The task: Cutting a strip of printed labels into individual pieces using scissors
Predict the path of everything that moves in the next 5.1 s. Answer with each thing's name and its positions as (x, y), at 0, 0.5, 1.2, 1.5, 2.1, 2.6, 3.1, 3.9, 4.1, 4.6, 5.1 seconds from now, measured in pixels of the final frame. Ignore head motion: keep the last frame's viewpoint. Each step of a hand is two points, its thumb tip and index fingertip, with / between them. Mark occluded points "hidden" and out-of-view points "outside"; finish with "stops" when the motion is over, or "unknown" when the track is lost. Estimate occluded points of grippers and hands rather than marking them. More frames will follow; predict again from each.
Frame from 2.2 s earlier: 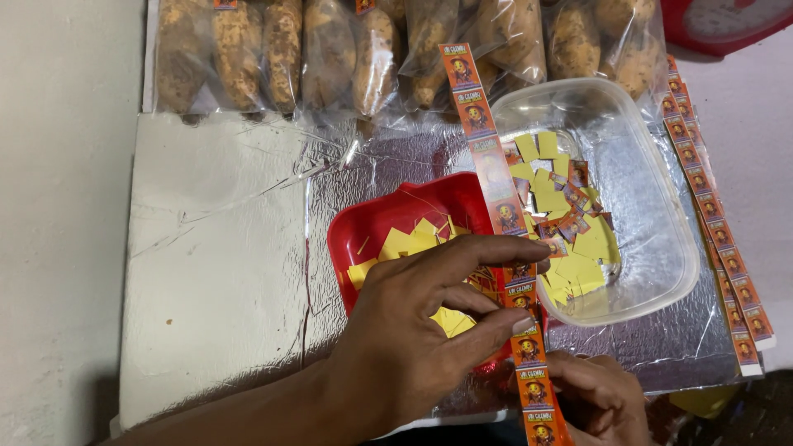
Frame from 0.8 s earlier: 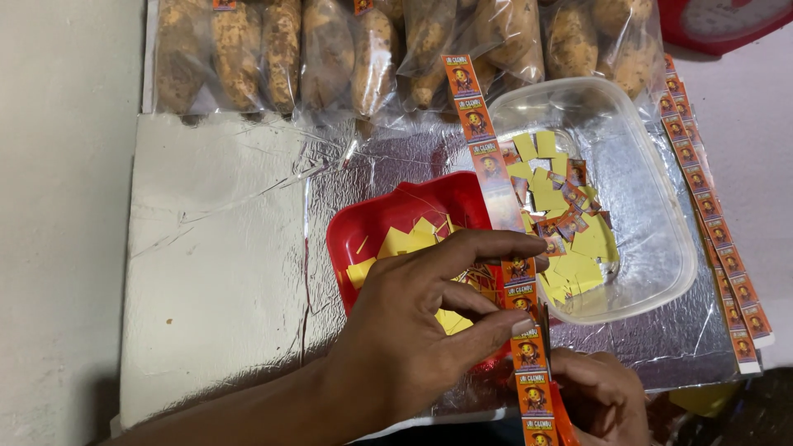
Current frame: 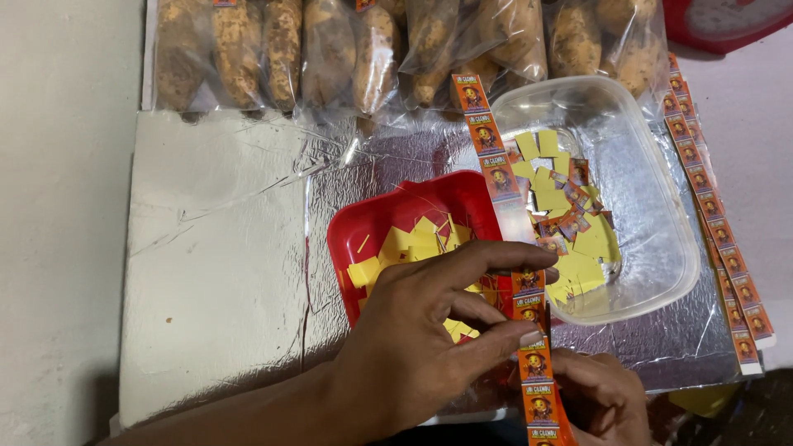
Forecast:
orange strip of printed labels: (527, 278) (526, 277) (521, 272) (513, 273) (522, 276) (517, 264) (529, 280) stops
left hand: (535, 335)/(546, 262) (531, 334)/(548, 259) (539, 326)/(550, 255) (525, 301)/(537, 255) (531, 320)/(548, 255) (532, 315)/(538, 240) (537, 328)/(548, 262) (535, 328)/(552, 258) (536, 330)/(551, 257) (539, 331)/(548, 260) (540, 331)/(548, 266)
right hand: (539, 408)/(531, 359) (541, 405)/(525, 357) (540, 412)/(528, 360) (544, 412)/(533, 368) (529, 402)/(522, 368) (538, 402)/(530, 362) (540, 417)/(516, 371) (539, 411)/(539, 360) (536, 405)/(532, 359) (536, 406)/(522, 369) (540, 407)/(538, 357)

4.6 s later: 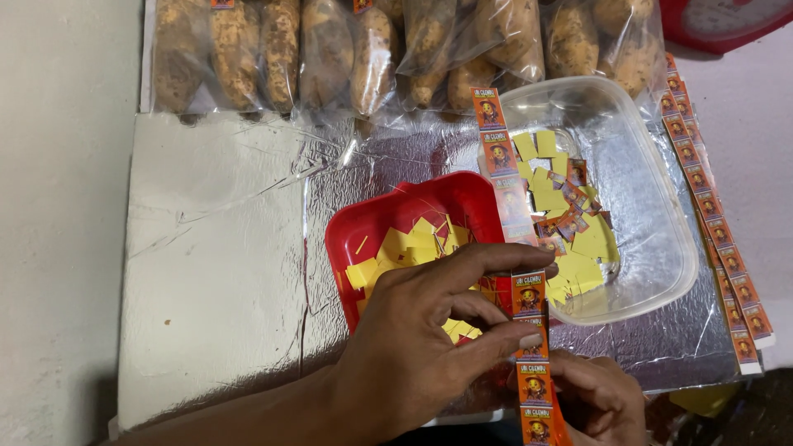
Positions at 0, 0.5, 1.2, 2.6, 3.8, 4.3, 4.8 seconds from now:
orange strip of printed labels: (528, 281) (528, 282) (512, 268) (521, 278) (528, 284) (530, 286) (534, 292)
left hand: (536, 331)/(545, 260) (537, 332)/(545, 266) (519, 313)/(526, 242) (529, 327)/(542, 252) (537, 332)/(543, 255) (534, 337)/(543, 267) (536, 343)/(547, 278)
right hand: (535, 406)/(520, 369) (539, 408)/(537, 357) (538, 415)/(536, 362) (525, 412)/(510, 376) (530, 406)/(519, 358) (533, 408)/(530, 356) (531, 400)/(516, 363)

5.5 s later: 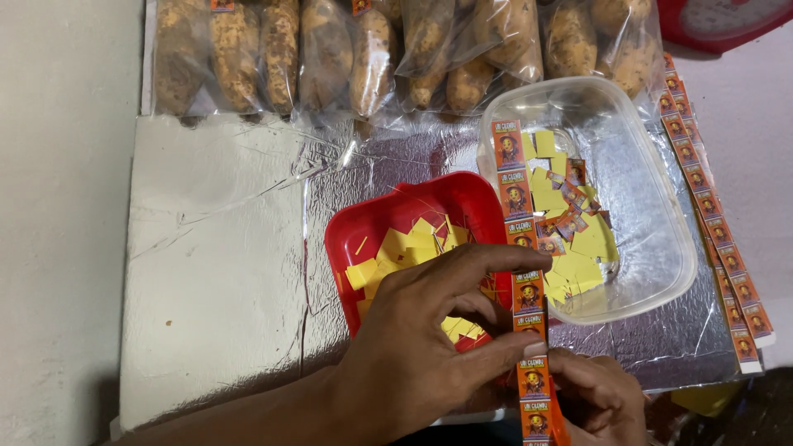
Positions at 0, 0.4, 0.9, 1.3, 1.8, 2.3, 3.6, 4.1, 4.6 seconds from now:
orange strip of printed labels: (528, 289) (521, 293) (518, 288) (525, 294) (525, 295) (527, 296) (524, 301) (527, 305) (529, 305)
left hand: (540, 342)/(545, 262) (527, 323)/(535, 264) (528, 313)/(538, 252) (531, 329)/(540, 270) (531, 329)/(540, 273) (537, 331)/(543, 275) (529, 311)/(534, 256) (530, 318)/(533, 262) (528, 323)/(537, 261)
right hand: (536, 405)/(538, 359) (525, 398)/(513, 368) (534, 414)/(516, 371) (537, 409)/(549, 359) (532, 407)/(528, 358) (530, 407)/(520, 356) (520, 404)/(510, 367) stops

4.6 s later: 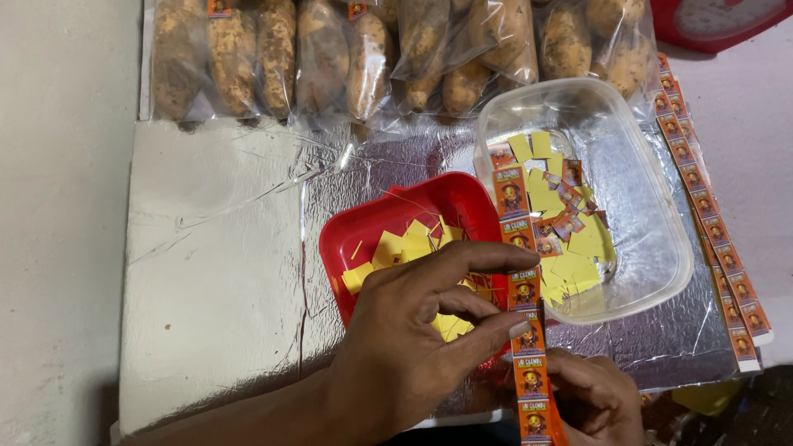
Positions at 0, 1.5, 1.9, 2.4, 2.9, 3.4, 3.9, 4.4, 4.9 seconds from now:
orange strip of printed labels: (525, 305) (534, 316) (535, 318) (535, 319) (519, 329) (522, 334) stops
left hand: (524, 322)/(533, 261) (536, 339)/(542, 278) (539, 343)/(547, 284) (534, 344)/(545, 283) (525, 312)/(527, 263) (528, 324)/(531, 280) stops
right hand: (530, 404)/(513, 365) (535, 405)/(538, 359) (535, 404)/(529, 351) (530, 401)/(523, 352) (530, 409)/(513, 363) (532, 410)/(524, 364) (528, 411)/(520, 370) (529, 407)/(531, 357) (528, 406)/(525, 360)

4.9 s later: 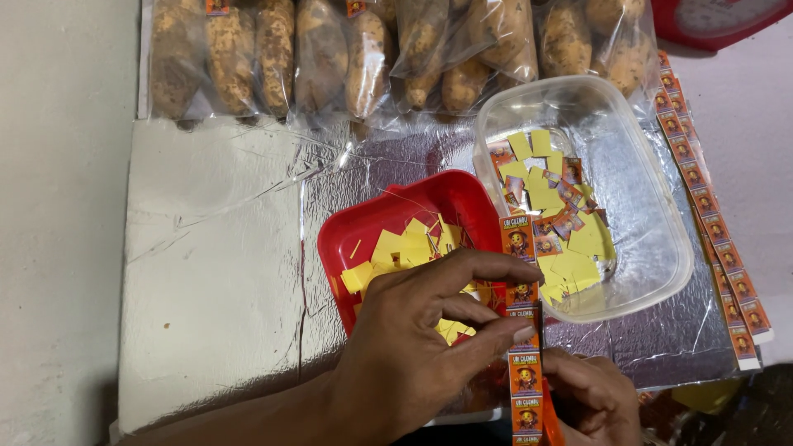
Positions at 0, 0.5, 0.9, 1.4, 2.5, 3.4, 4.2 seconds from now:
orange strip of printed labels: (523, 334) (526, 335) (526, 336) (515, 340) (524, 345) (528, 350) (522, 353)
left hand: (527, 327)/(536, 283) (531, 334)/(534, 289) (532, 334)/(534, 289) (522, 313)/(523, 264) (526, 324)/(531, 269) (530, 335)/(539, 286) (519, 311)/(520, 270)
right hand: (528, 405)/(524, 359) (525, 404)/(521, 361) (522, 399)/(515, 370) (528, 408)/(527, 364) (535, 412)/(553, 362) (529, 401)/(527, 357) (526, 410)/(519, 362)

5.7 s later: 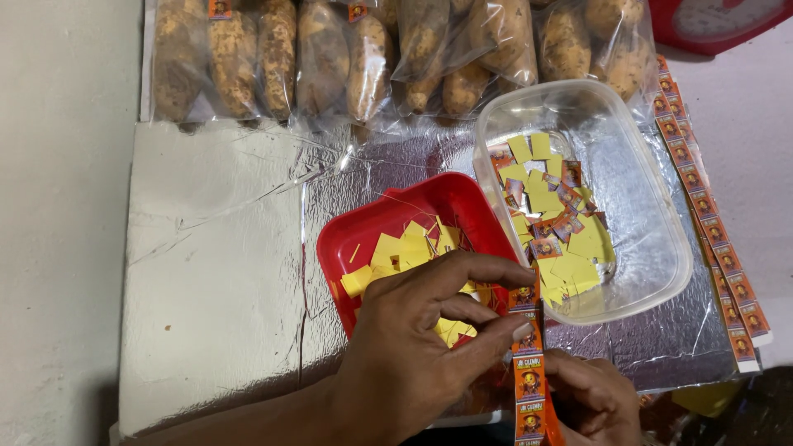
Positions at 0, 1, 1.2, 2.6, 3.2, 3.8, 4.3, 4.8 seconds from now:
orange strip of printed labels: (528, 359) (531, 363) (530, 362) (534, 370) (535, 376) (532, 372) (421, 335) (416, 338)
orange-handled scissors: (548, 389) (548, 388) (548, 387) (551, 384) (551, 383) (549, 383) (549, 386) (600, 381)
left hand: (526, 326)/(532, 285) (529, 329)/(536, 289) (531, 332)/(537, 290) (536, 339)/(538, 300) (540, 345)/(543, 306) (536, 333)/(539, 302) (440, 244)/(450, 221) (455, 242)/(441, 195)
right hand: (529, 407)/(514, 363) (529, 407)/(526, 356) (527, 406)/(518, 359) (525, 400)/(520, 356) (525, 397)/(515, 364) (524, 394)/(514, 375) (537, 427)/(520, 390) (556, 414)/(558, 377)

